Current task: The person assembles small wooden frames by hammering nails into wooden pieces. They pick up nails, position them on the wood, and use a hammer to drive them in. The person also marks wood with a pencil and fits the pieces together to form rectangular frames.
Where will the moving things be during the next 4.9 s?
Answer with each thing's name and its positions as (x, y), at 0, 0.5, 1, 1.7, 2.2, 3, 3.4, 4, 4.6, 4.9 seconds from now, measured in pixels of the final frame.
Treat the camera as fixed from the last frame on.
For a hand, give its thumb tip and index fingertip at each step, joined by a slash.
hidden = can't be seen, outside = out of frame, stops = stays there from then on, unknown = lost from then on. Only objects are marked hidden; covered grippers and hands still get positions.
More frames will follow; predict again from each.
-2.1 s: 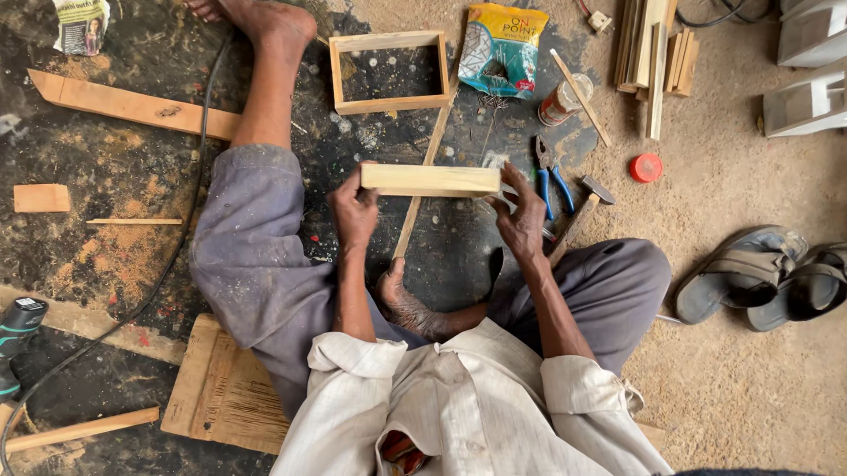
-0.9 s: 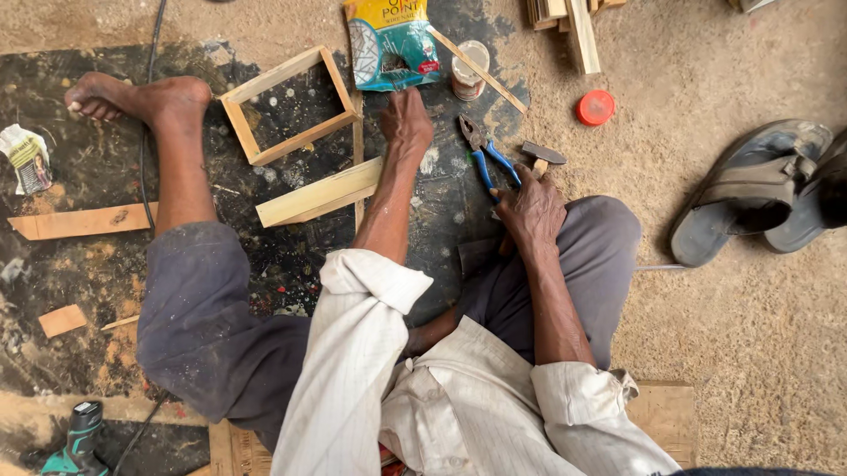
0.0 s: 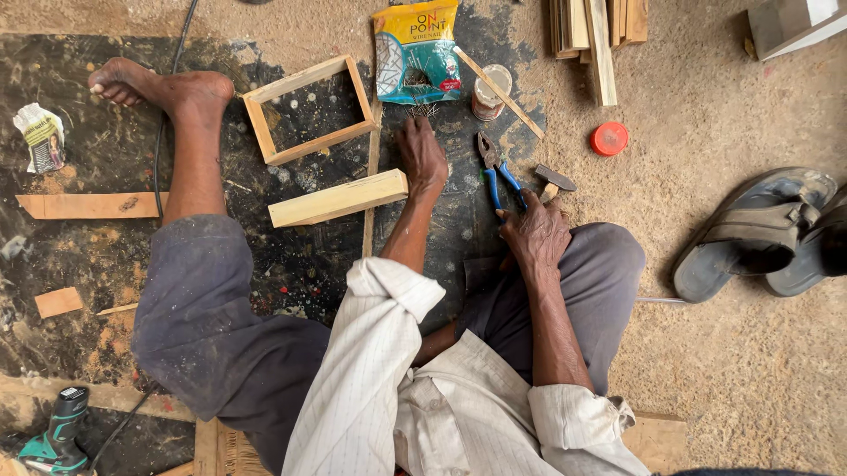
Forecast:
wooden-handled hammer: (540, 209) (540, 210) (539, 208) (522, 211) (461, 214) (432, 208) (428, 207) (435, 206) (435, 204) (429, 200)
left hand: (429, 139)/(426, 119) (435, 141)/(426, 129) (465, 166)/(484, 142) (409, 173)/(409, 165) (409, 179)/(402, 159) (412, 176)/(400, 159) (410, 176)/(398, 161) (412, 175)/(406, 159) (413, 180)/(418, 158) (410, 182)/(420, 161)
right hand: (500, 213)/(525, 191) (502, 213)/(524, 192) (508, 221)/(537, 180) (516, 239)/(556, 198) (468, 241)/(489, 202) (450, 239)/(454, 196) (453, 241)/(452, 204) (453, 239)/(454, 200) (452, 235)/(460, 197) (452, 230)/(454, 193)

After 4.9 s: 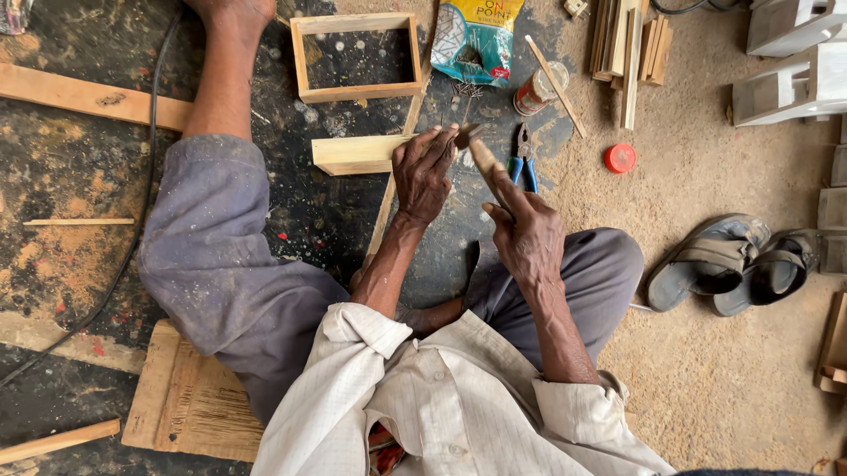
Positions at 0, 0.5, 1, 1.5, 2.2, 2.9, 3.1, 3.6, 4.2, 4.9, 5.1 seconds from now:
left hand: (438, 156)/(458, 137) (441, 157)/(456, 141) (439, 161)/(456, 140) (446, 148)/(449, 122) (449, 151)/(432, 109) stops

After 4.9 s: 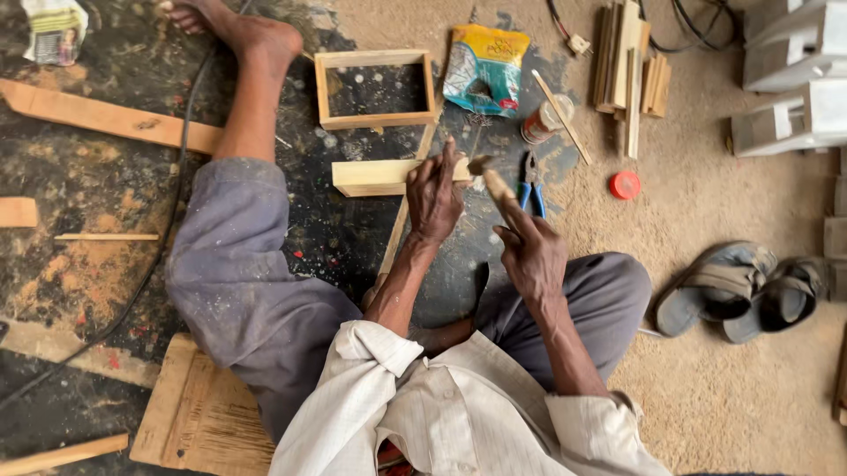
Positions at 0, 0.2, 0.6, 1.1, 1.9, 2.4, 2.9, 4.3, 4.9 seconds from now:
small rectangular wooden frame: (400, 176) (401, 176) (394, 169) (399, 172) (399, 185) (405, 198) stops
wooden-handled hammer: (499, 193) (494, 193) (514, 192) (489, 230) (484, 228) (486, 231) (483, 240) (481, 230) (529, 205)
left hand: (453, 178)/(447, 138) (459, 176)/(448, 139) (448, 178)/(444, 129) (384, 168)/(382, 168) (413, 165)/(418, 170) (435, 139)/(453, 132) (469, 139)/(465, 139) (470, 135)/(474, 143) (459, 183)/(462, 171)
right hand: (503, 228)/(506, 194) (497, 224)/(504, 192) (504, 217)/(524, 189) (485, 234)/(489, 219) (484, 237)/(486, 224) (485, 241)/(490, 230) (482, 250)/(485, 238) (477, 238)/(481, 227) (516, 237)/(542, 208)

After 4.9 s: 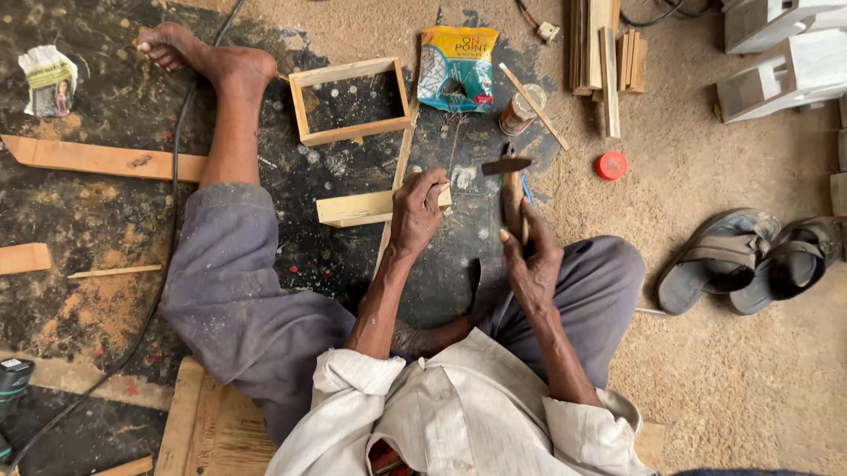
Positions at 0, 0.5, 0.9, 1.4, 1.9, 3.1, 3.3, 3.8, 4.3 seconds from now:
wooden-handled hammer: (512, 198) (487, 204) (479, 208) (488, 199) (488, 198) (481, 204) (485, 197) (493, 201) (481, 202)
left hand: (442, 184)/(442, 172) (440, 189)/(438, 168) (442, 188)/(438, 169) (441, 189)/(437, 167) (448, 194)/(443, 169) (453, 209)/(440, 180) stops
right hand: (502, 231)/(525, 199) (489, 241)/(502, 204) (484, 244)/(494, 206) (493, 231)/(497, 201) (494, 237)/(504, 198) (497, 243)/(492, 212) (505, 243)/(493, 207) (508, 235)/(506, 200) (485, 240)/(491, 208)

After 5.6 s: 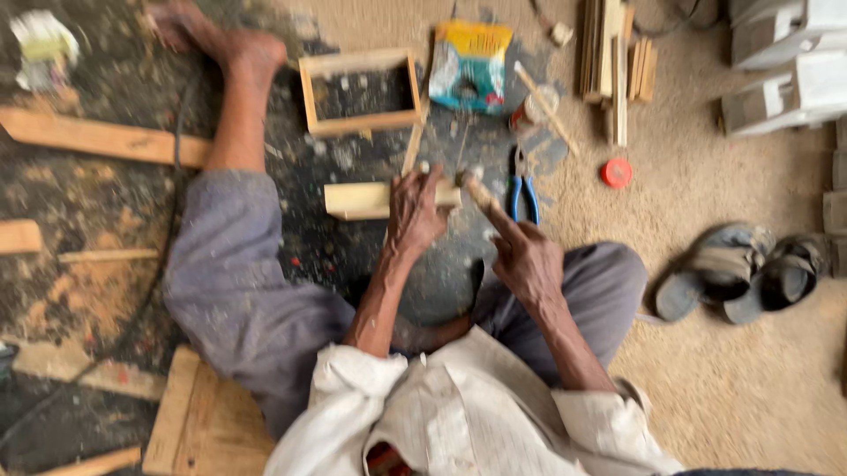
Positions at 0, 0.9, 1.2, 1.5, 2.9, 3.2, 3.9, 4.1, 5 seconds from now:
small rectangular wooden frame: (390, 198) (392, 198) (394, 197) (400, 210) (399, 191) (396, 195) (394, 202) (392, 201) (435, 181)
wooden-handled hammer: (486, 204) (499, 227) (505, 229) (510, 241) (510, 241) (506, 233) (479, 194) (475, 193) (506, 194)
left hand: (453, 208)/(439, 165) (430, 199)/(403, 158) (349, 191)/(335, 185) (347, 217)/(335, 205) (356, 215)/(338, 195) (379, 200)/(354, 177) (417, 197)/(405, 161) (412, 194)/(402, 158) (429, 168)/(445, 149)
right hand: (496, 246)/(493, 210) (495, 252)/(511, 218) (496, 249)/(505, 213) (464, 214)/(469, 195) (464, 220)/(466, 200) (498, 234)/(491, 215) (474, 205)/(486, 184) (475, 205)/(482, 178) (527, 219)/(525, 187)

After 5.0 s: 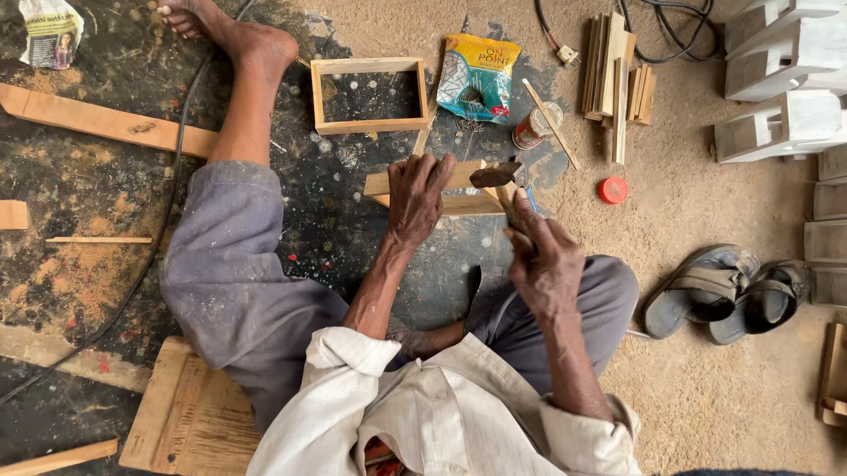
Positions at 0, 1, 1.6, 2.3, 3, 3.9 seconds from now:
small rectangular wooden frame: (437, 188) (408, 215) (407, 216) (406, 216) (408, 206) (427, 220)
wooden-handled hammer: (508, 204) (539, 229) (522, 201) (498, 216) (492, 242) (393, 197)
left hand: (432, 174)/(449, 157) (423, 179)/(435, 174) (435, 214)/(413, 182) (426, 212)/(412, 179) (428, 206)/(412, 171) (440, 207)/(424, 175)
right hand: (527, 229)/(527, 198) (530, 247)/(553, 221) (514, 222)/(538, 194) (498, 241)/(504, 209) (498, 269)/(492, 237) (408, 213)/(393, 191)

